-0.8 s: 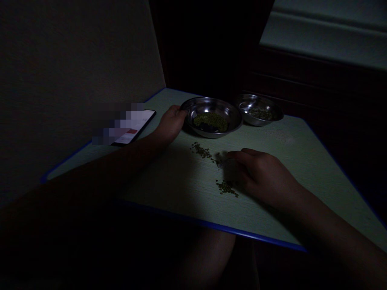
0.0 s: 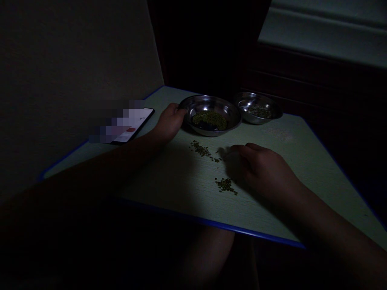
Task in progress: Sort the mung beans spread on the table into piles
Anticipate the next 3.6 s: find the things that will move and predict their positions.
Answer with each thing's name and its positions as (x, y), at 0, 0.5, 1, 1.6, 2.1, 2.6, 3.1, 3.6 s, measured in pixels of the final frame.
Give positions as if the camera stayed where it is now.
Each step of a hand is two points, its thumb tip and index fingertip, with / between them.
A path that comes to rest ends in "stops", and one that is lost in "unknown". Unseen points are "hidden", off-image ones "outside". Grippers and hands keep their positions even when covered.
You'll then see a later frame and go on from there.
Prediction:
right hand: (241, 165)/(229, 153) (240, 163)/(220, 149) (240, 167)/(223, 152) (242, 166)/(224, 152) (240, 162)/(228, 152) (241, 163)/(227, 152) (244, 157)/(228, 153) (242, 162)/(227, 157)

